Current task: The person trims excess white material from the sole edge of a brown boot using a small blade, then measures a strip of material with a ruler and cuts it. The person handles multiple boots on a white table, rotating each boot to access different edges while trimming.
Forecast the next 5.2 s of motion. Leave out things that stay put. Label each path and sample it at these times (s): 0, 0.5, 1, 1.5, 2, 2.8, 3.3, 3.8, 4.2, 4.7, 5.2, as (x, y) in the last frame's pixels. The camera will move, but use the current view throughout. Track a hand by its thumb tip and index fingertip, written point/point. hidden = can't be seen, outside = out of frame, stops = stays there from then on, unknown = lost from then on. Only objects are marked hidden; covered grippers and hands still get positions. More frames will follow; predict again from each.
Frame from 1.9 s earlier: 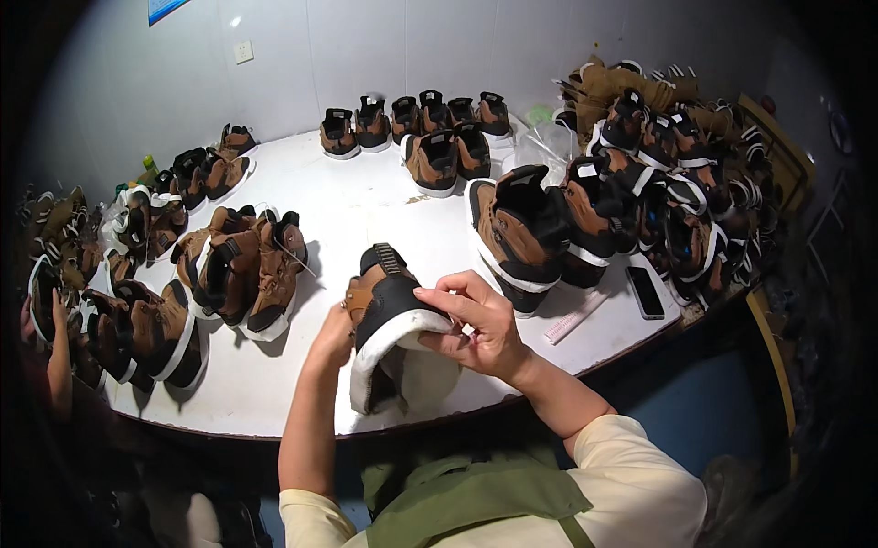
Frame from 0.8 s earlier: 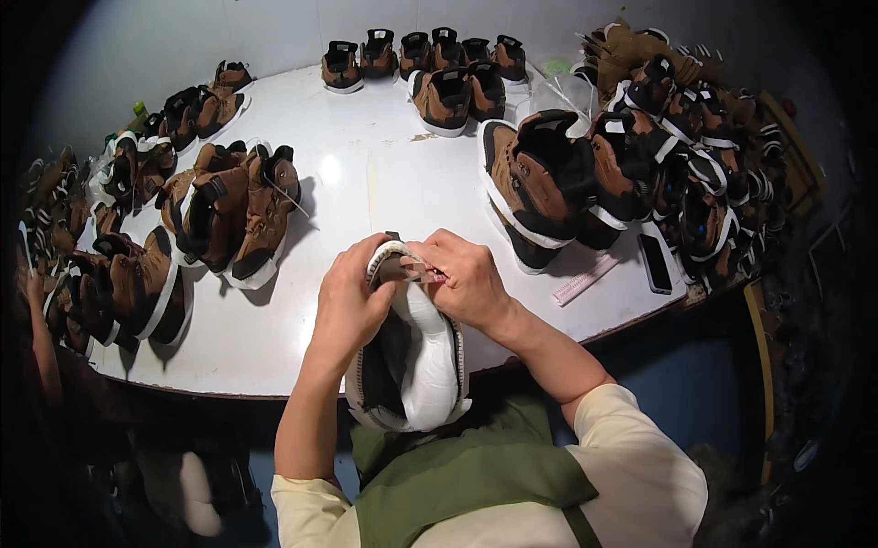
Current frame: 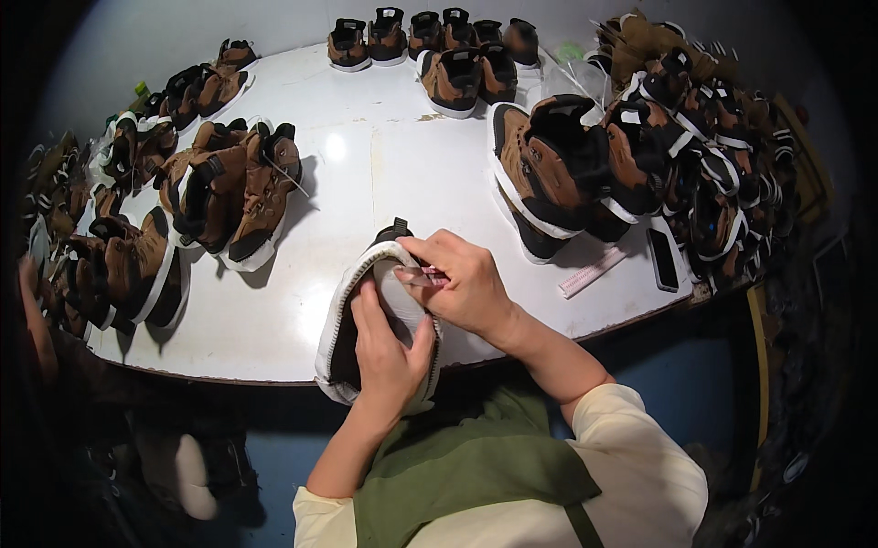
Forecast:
brown and black boot: (368, 315) (369, 336) (365, 334) (341, 312) (372, 250) (408, 264) (452, 226) (479, 183) (468, 186) stops
brown and black boot: (266, 199) (266, 199) (266, 199) (266, 199) (266, 199) (266, 199) (266, 199) (266, 199) (266, 199) (284, 201) (345, 302)
small metal thread snips: (423, 277) (431, 283) (492, 236) (463, 253) (437, 365) (434, 366) (465, 309) (455, 302) (448, 297) (439, 290) (404, 296)
left hand: (424, 321)/(369, 275) (391, 339)/(387, 300) (358, 369)/(349, 332) (350, 376)/(343, 333) (410, 322)/(400, 282) (388, 347)/(381, 323) (417, 334)/(414, 304) (388, 340)/(383, 310) (254, 273)/(232, 253) (276, 263)/(265, 250) (286, 278)/(265, 249)
right hand: (408, 278)/(402, 241) (415, 276)/(404, 247) (460, 235)/(441, 235) (433, 313)/(388, 256) (426, 341)/(409, 327) (439, 354)/(401, 332) (474, 299)/(458, 275) (500, 232)/(493, 204) (494, 234)/(485, 203) (418, 278)/(409, 261) (392, 309)/(385, 278)

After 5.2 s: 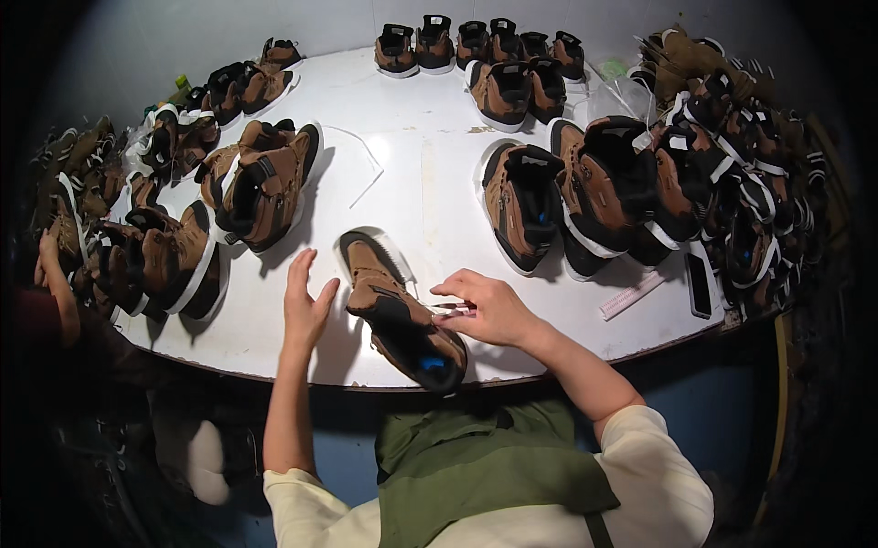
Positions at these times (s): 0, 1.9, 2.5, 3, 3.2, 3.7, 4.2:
brown and black boot: (398, 312) (438, 328) (449, 337) (451, 339) (448, 340) (447, 337) (450, 331)
small metal thread snips: (453, 310) (498, 292) (494, 289) (519, 276) (472, 302) (454, 312) (448, 308)
left hand: (333, 282)/(313, 252) (381, 350)/(373, 339) (393, 356)/(385, 337) (412, 362)/(417, 335) (420, 359)/(427, 338) (412, 364)/(415, 353) (369, 362)/(366, 364)
right hand: (440, 321)/(435, 290) (477, 292)/(451, 294) (471, 293)/(456, 304) (490, 279)/(483, 276) (454, 304)/(438, 318) (445, 314)/(438, 327) (456, 302)/(427, 316)

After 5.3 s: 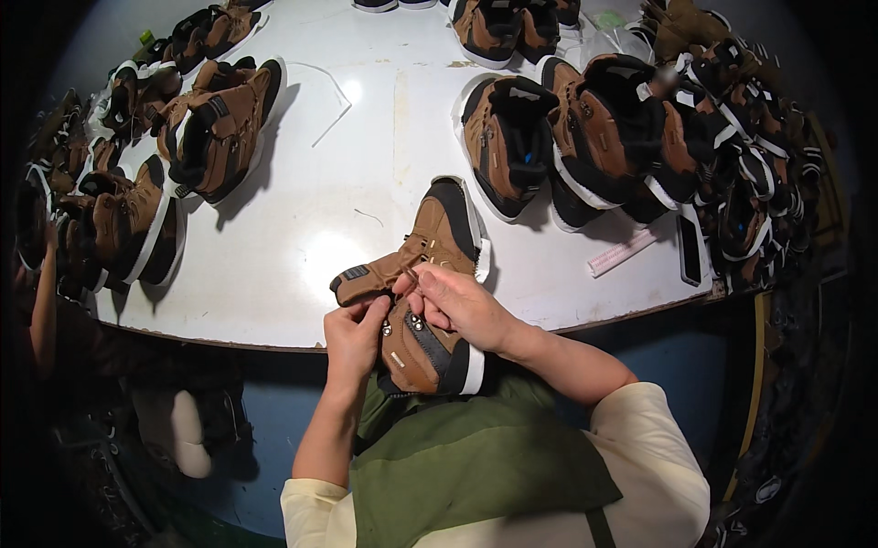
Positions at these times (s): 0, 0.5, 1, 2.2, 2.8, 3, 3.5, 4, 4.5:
brown and black boot: (432, 290) (433, 291) (432, 288) (417, 330) (413, 341) (419, 337) (416, 334) (416, 336) (397, 337)
small metal thread snips: (413, 275) (421, 269) (481, 283) (466, 250) (482, 249) (488, 243) (487, 243) (457, 246) (404, 253)
left hand: (383, 297)/(388, 300) (351, 410)/(353, 407) (345, 311)/(348, 280) (362, 263)/(358, 221) (368, 266)/(371, 248) (366, 272)/(372, 253) (372, 268)/(365, 261) (352, 295)/(339, 275) (369, 310)/(362, 302)
right hand: (424, 270)/(397, 289) (432, 266)/(402, 286) (439, 288)/(451, 254) (441, 255)/(435, 275) (462, 252)/(434, 265) (470, 247)/(439, 259) (467, 249)/(435, 250) (427, 252)/(419, 274) (380, 262)/(386, 283)

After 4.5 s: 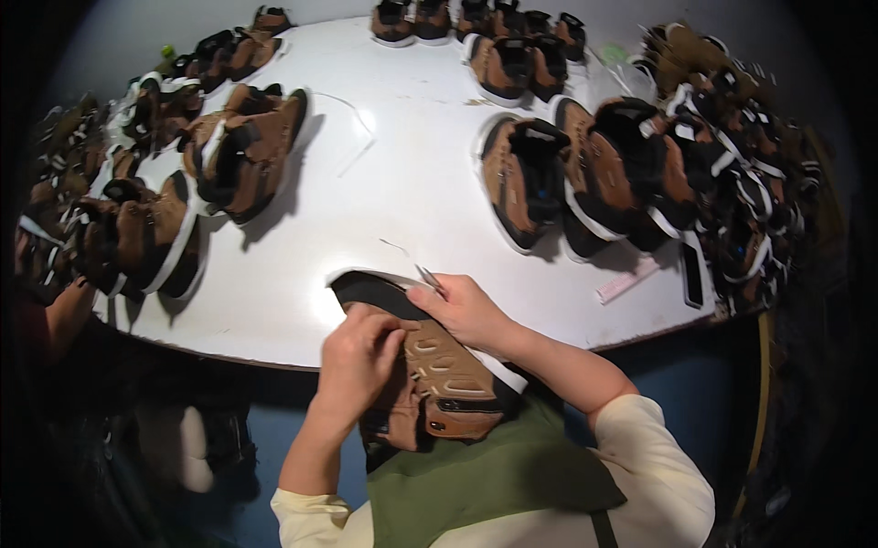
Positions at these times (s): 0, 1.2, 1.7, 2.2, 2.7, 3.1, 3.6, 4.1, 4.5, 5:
brown and black boot: (423, 359) (405, 363) (400, 363) (420, 355) (441, 330) (439, 342) (431, 342) (428, 336) (427, 345) (433, 342)
small metal thread snips: (431, 281) (437, 304) (452, 335) (475, 315) (464, 252) (455, 250) (466, 247) (473, 240) (469, 288) (495, 290)
left hand: (397, 333)/(391, 325) (354, 348)/(351, 351) (350, 369)/(347, 372) (422, 442)/(394, 375) (408, 414)/(421, 363) (357, 344)/(331, 295) (333, 239)/(359, 254) (333, 227)/(366, 237) (325, 235)/(359, 240) (343, 227)/(368, 238)
right hand: (409, 289)/(413, 309) (420, 322)/(422, 306) (436, 369)/(448, 332) (466, 332)/(469, 335) (443, 266)/(446, 270) (436, 257)/(432, 280) (444, 255)/(432, 268) (450, 247)/(431, 259) (443, 301)/(449, 313) (464, 306)/(466, 320)

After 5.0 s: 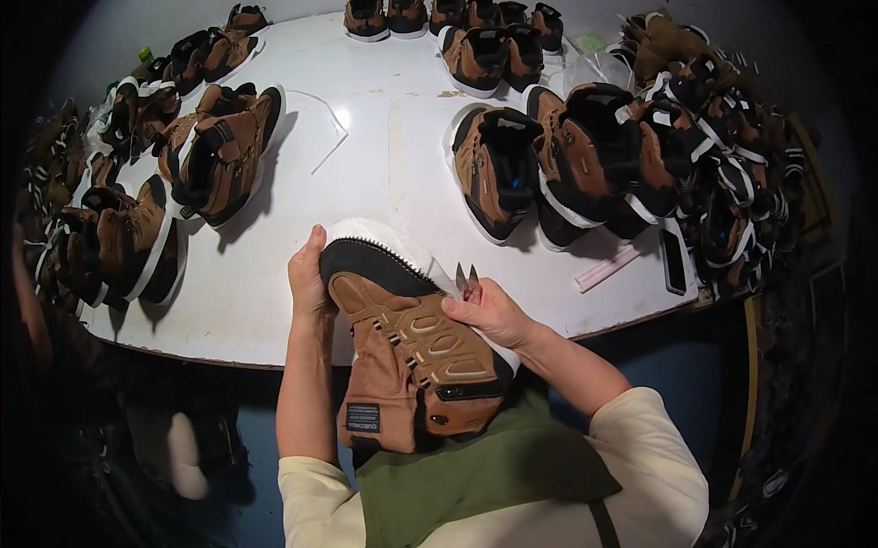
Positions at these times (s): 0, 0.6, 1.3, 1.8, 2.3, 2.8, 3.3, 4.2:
brown and black boot: (409, 337) (410, 336) (418, 339) (417, 341) (432, 313) (434, 309) (438, 298) (440, 298)
small metal thread snips: (468, 282) (469, 277) (471, 278) (458, 281) (483, 258) (484, 260) (481, 254) (481, 243)
left hand: (315, 225)/(341, 234) (317, 220)/(341, 231) (328, 225)/(347, 238) (371, 279)/(371, 270) (420, 408)/(412, 352) (402, 404)/(406, 366) (391, 382)/(395, 350) (405, 360)/(418, 343)
right hand: (437, 299)/(441, 313) (447, 293)/(428, 305) (451, 287)/(428, 299) (438, 291)/(418, 304) (464, 267)/(436, 279) (468, 268)/(438, 281) (463, 260)/(438, 274) (464, 248)/(446, 262)

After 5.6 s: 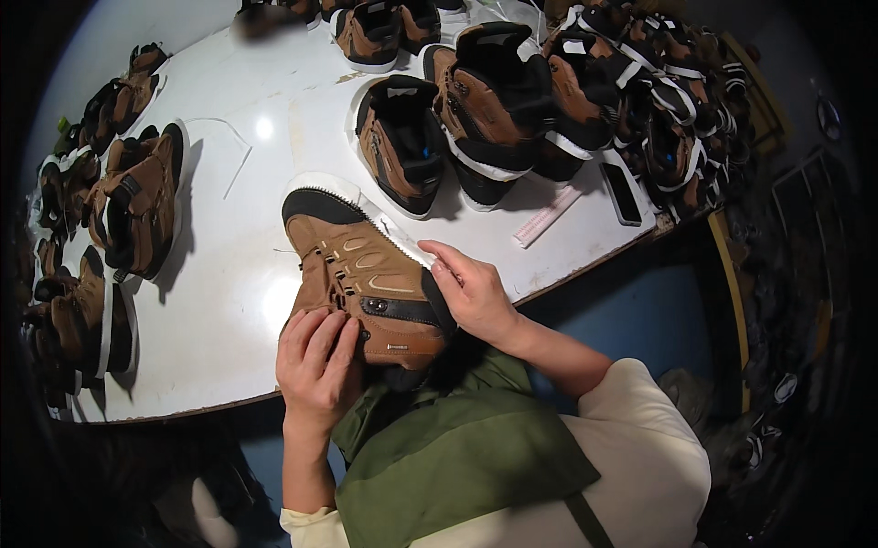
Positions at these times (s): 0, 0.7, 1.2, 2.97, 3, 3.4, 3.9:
brown and black boot: (368, 281) (346, 288) (346, 287) (275, 276) (269, 275) (263, 277) (226, 274)
small metal thread snips: hidden (434, 248) (437, 265) (361, 202) (355, 199) (352, 200) (330, 181)
left hand: (345, 341)/(354, 323) (314, 351)/(321, 324) (320, 355)/(326, 334) (286, 370)/(254, 316) (279, 366)/(249, 313) (251, 356)/(231, 300) (159, 276)/(172, 240)
right hand: (434, 268)/(424, 241) (404, 267)/(392, 265) (409, 274)/(397, 256) (331, 222)/(313, 223) (327, 220)/(309, 220) (323, 218)/(306, 217) (287, 210)/(274, 203)

